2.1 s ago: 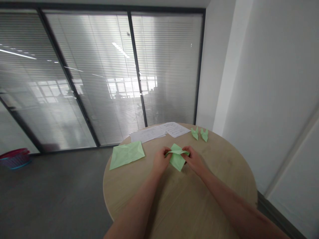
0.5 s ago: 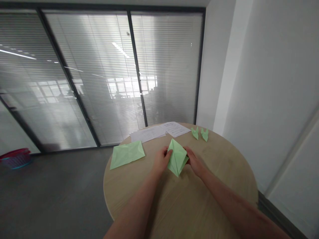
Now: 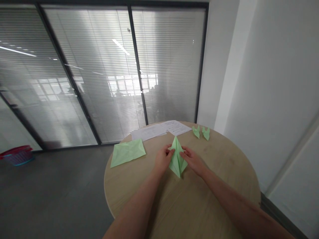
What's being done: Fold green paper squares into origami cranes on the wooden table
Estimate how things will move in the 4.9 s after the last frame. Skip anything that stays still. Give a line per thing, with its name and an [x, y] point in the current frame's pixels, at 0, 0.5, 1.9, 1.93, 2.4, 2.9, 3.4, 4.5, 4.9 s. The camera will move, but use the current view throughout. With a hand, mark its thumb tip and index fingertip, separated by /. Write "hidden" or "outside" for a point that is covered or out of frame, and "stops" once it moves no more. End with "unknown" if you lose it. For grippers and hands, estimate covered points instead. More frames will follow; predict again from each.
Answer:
partly folded green origami paper: [177, 158] [178, 167] [176, 172] [176, 172] [177, 167] [177, 169] [178, 171] [181, 158] [181, 154]
left hand: [174, 149]/[173, 146] [173, 149]/[174, 153] [167, 145]/[171, 150] [166, 144]/[171, 149] [176, 151]/[174, 156] [175, 152]/[175, 157] [177, 153]/[178, 154] [179, 157]/[177, 157] [180, 156]/[179, 156]
right hand: [180, 153]/[177, 149] [177, 160]/[175, 161] [176, 167]/[176, 171] [176, 166]/[175, 170] [177, 157]/[178, 165] [177, 159]/[179, 166] [177, 158]/[177, 161] [183, 151]/[180, 151] [183, 151]/[182, 152]

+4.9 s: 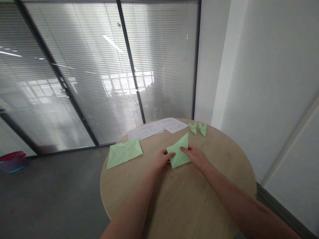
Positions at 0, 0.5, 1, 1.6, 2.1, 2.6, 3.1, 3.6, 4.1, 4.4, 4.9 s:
partly folded green origami paper: [178, 152] [182, 148] [183, 147] [180, 151] [179, 158] [175, 154] [175, 153] [171, 147] [172, 151] stops
left hand: [177, 154]/[176, 154] [181, 158]/[176, 163] [179, 160]/[176, 163] [168, 148]/[169, 148] [173, 152]/[173, 153] [171, 149]/[169, 153] [170, 151]/[168, 154] [165, 141]/[173, 144] [171, 148]/[172, 147] [172, 147]/[171, 147] [174, 148]/[174, 149]
right hand: [180, 148]/[179, 149] [184, 144]/[182, 145] [186, 144]/[184, 143] [182, 147]/[181, 148] [178, 153]/[177, 155] [176, 154]/[176, 154] [176, 153]/[175, 152] [173, 159]/[171, 149] [180, 148]/[182, 138] [179, 149]/[180, 147] [178, 152]/[178, 149]

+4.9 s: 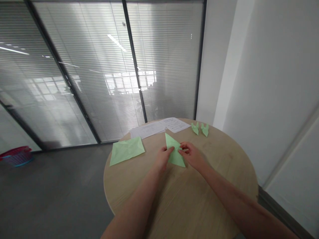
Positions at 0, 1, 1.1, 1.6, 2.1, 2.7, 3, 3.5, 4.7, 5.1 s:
partly folded green origami paper: [174, 151] [177, 154] [177, 154] [180, 150] [181, 150] [179, 150] [180, 150] [181, 149] [178, 149] [178, 148]

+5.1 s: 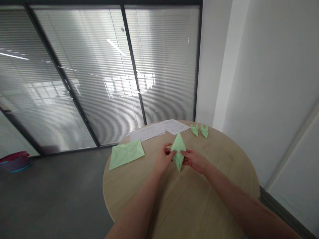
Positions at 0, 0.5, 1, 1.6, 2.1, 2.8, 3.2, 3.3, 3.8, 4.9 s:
left hand: [176, 152]/[173, 147] [175, 150]/[174, 156] [175, 151]/[176, 155] [173, 151]/[175, 156] [173, 151]/[175, 156] [172, 147]/[173, 152] [170, 150]/[170, 153] [170, 149]/[170, 152] [172, 148]/[171, 148] [172, 147]/[172, 148]

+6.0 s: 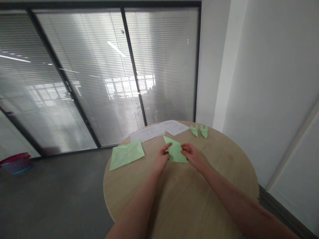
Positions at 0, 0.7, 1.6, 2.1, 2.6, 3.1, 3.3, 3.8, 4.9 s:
partly folded green origami paper: [175, 151] [181, 150] [180, 151] [176, 154] [173, 155] [173, 155] [172, 155] [175, 158] [177, 164]
left hand: [171, 157]/[172, 145] [180, 162]/[174, 144] [180, 160]/[176, 146] [171, 150]/[174, 151] [171, 153]/[172, 149] [172, 154]/[172, 148] [173, 152]/[173, 148] [176, 151]/[176, 151] [174, 150]/[172, 146]
right hand: [180, 152]/[181, 148] [187, 145]/[183, 144] [184, 150]/[186, 143] [181, 151]/[180, 149] [180, 153]/[176, 150] [179, 155]/[174, 150] [178, 157]/[174, 150] [178, 153]/[176, 149] [179, 153]/[179, 160]

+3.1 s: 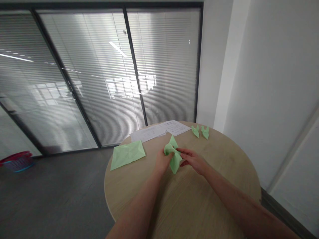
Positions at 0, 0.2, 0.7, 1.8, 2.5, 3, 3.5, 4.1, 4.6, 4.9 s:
partly folded green origami paper: [173, 154] [173, 154] [176, 157] [178, 164] [176, 168] [173, 165] [172, 163] [177, 157] stops
left hand: [173, 153]/[173, 148] [174, 151]/[174, 148] [176, 150]/[177, 150] [175, 150]/[173, 146] [178, 152]/[177, 153] [169, 145]/[172, 145] [167, 149]/[167, 146] [175, 149]/[177, 152] [172, 147]/[172, 154] [175, 148]/[174, 156]
right hand: [180, 155]/[175, 150] [179, 156]/[175, 150] [179, 152]/[177, 149] [180, 153]/[180, 159] [179, 155]/[181, 163] [177, 158]/[177, 163] [176, 158]/[173, 157] [182, 151]/[180, 154] [178, 153]/[174, 150] [178, 153]/[176, 152]

